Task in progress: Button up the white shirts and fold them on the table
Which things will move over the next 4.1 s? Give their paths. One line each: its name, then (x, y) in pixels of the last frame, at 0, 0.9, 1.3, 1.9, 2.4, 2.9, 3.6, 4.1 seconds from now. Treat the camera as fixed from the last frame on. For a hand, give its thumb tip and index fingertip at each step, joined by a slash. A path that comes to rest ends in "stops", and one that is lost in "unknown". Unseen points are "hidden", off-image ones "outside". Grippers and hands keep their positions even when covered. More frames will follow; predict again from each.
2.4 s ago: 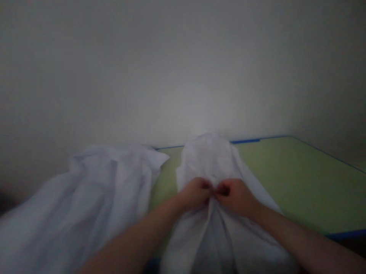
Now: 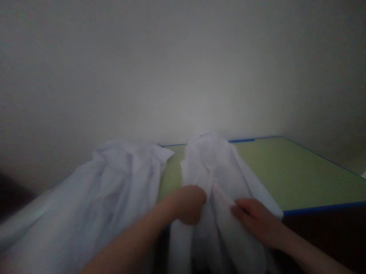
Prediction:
white button-up shirt: (220, 198) (221, 208) (221, 207) stops
left hand: (199, 218)/(198, 217) (217, 233)/(219, 235) (219, 236)/(223, 235) (220, 247)/(228, 248) (220, 244)/(225, 244) (220, 247)/(220, 254) (223, 235)/(227, 241) (224, 245)/(230, 249)
right hand: (231, 207)/(241, 221) (222, 239)/(222, 244) (225, 249)/(220, 250) (220, 250)/(221, 248) (219, 245)/(223, 249) (224, 247)/(227, 247) (226, 243)/(225, 249) (223, 244)/(227, 244)

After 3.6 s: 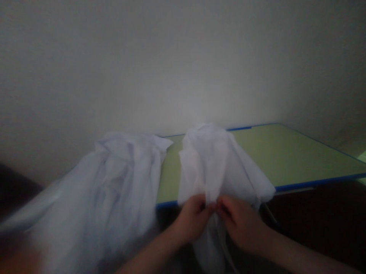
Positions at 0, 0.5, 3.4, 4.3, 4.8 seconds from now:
white button-up shirt: (217, 183) (218, 182) (219, 176) stops
left hand: (217, 205)/(221, 210) (218, 212)/(223, 215) (200, 146)/(199, 144) (201, 148)/(199, 151) (204, 149)/(202, 154)
right hand: (220, 212)/(220, 216) (218, 212)/(222, 213) (205, 148)/(205, 147) stops

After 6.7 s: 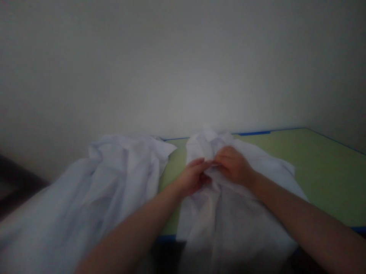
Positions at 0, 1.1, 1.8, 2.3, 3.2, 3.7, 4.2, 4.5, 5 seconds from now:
white button-up shirt: (233, 200) (233, 200) (235, 209) (231, 217) (253, 242) (242, 215) (234, 200) (233, 198) (233, 195)
left hand: (212, 163)/(211, 166) (196, 199)/(183, 203) (194, 205)/(201, 177) (110, 143)/(120, 124) unknown
right hand: (217, 166)/(213, 166) (228, 165)/(235, 164) (223, 191)/(225, 189) (224, 193)/(226, 192) (125, 239)/(126, 230) (265, 106)/(262, 107) (237, 148)/(228, 139) (225, 160)/(220, 152) (223, 159)/(220, 161)

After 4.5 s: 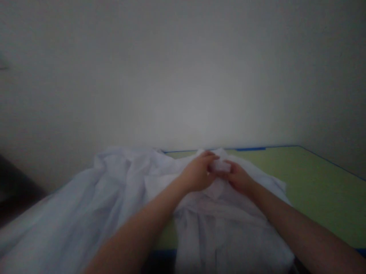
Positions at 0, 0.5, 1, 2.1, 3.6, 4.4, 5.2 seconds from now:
left hand: (218, 173)/(220, 161) (212, 174)/(211, 163) (217, 178)/(216, 179) (217, 179)/(217, 178) (216, 180)/(214, 178) stops
right hand: (219, 174)/(216, 165) (218, 172)/(216, 175) (220, 177)/(220, 176) (221, 173)/(221, 174) (221, 179)/(218, 182) (220, 179)/(219, 178) (219, 180)/(218, 179)

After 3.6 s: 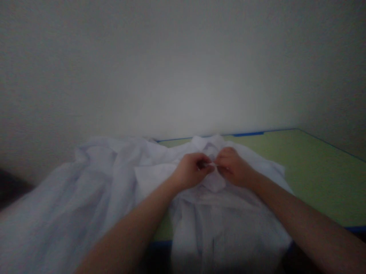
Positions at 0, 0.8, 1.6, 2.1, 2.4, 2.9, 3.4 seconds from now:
left hand: (213, 168)/(211, 166) (211, 167)/(209, 163) (211, 168)/(211, 164) (210, 169)/(210, 163) (206, 162)/(205, 158) (208, 164)/(207, 161) (207, 163)/(205, 161)
right hand: (218, 168)/(215, 170) (217, 167)/(216, 166) (217, 168)/(215, 167) (216, 168)/(218, 163) (211, 171)/(217, 166) (211, 164)/(215, 166) (215, 162)/(218, 167)

